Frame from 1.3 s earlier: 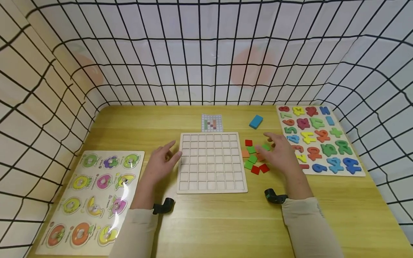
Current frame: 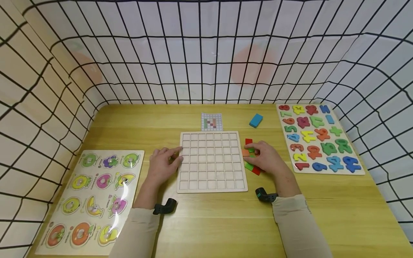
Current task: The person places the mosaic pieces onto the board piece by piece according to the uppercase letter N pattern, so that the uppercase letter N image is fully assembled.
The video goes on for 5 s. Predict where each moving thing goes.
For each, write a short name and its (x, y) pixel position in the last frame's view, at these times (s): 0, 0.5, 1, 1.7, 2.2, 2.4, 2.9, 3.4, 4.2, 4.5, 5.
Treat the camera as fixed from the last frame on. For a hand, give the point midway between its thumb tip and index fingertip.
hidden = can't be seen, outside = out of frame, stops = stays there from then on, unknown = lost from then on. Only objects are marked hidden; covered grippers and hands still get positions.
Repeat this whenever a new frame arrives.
orange square mosaic tile: (245, 153) (245, 153) (245, 153) (246, 153) (245, 149) (242, 147) (226, 150) (219, 150) stops
right hand: (247, 153) (247, 152) (248, 153) (248, 153) (246, 149) (243, 148) (228, 150) (220, 150) (223, 150) (233, 149) (254, 152)

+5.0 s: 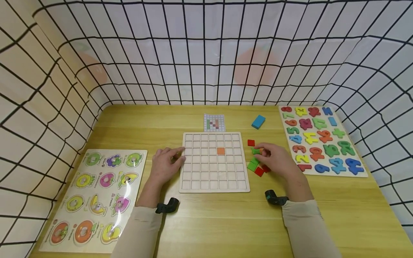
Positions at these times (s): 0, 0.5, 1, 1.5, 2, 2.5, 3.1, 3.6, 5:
orange square mosaic tile: (264, 158) (264, 158) (264, 158) (263, 158) (263, 159) (264, 159) (263, 159) (264, 159) (230, 161)
right hand: (257, 152) (269, 155) (268, 159) (265, 158) (265, 159) (265, 159) (266, 160) (267, 160) (233, 162)

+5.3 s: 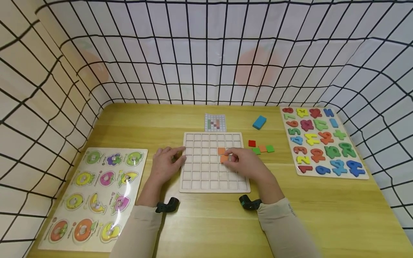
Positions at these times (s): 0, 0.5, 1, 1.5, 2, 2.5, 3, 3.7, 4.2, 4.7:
right hand: (226, 160) (224, 158) (225, 158) (224, 159) (227, 158) (246, 155) (267, 150) stops

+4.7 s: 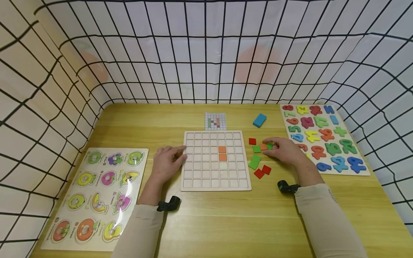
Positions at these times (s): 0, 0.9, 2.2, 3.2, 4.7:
orange square mosaic tile: (263, 146) (263, 148) (234, 159) (223, 165) (223, 165)
right hand: (265, 147) (265, 148) (237, 161) (225, 166) (268, 168)

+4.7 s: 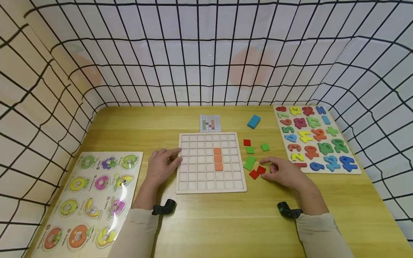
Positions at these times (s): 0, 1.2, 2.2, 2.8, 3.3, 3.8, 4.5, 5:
red square mosaic tile: (261, 170) (260, 168) (261, 166) (250, 161) (236, 170) (222, 169) (220, 174) (220, 175)
right hand: (262, 169) (263, 167) (263, 166) (253, 163) (239, 172) (225, 171) (224, 176) (222, 177)

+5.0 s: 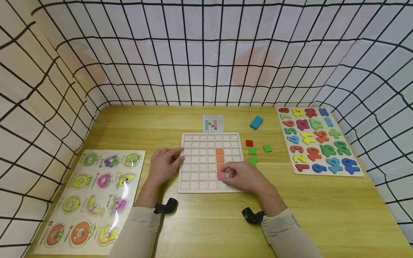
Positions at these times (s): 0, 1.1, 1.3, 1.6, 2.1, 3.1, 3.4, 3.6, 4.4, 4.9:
red square mosaic tile: (256, 175) (256, 175) (256, 175) (256, 175) (256, 175) (256, 176) (256, 176) (256, 175) (235, 172) (218, 168)
right hand: (224, 177) (263, 170) (262, 171) (261, 173) (258, 174) (259, 176) (260, 176) (260, 177) (239, 176) (223, 171)

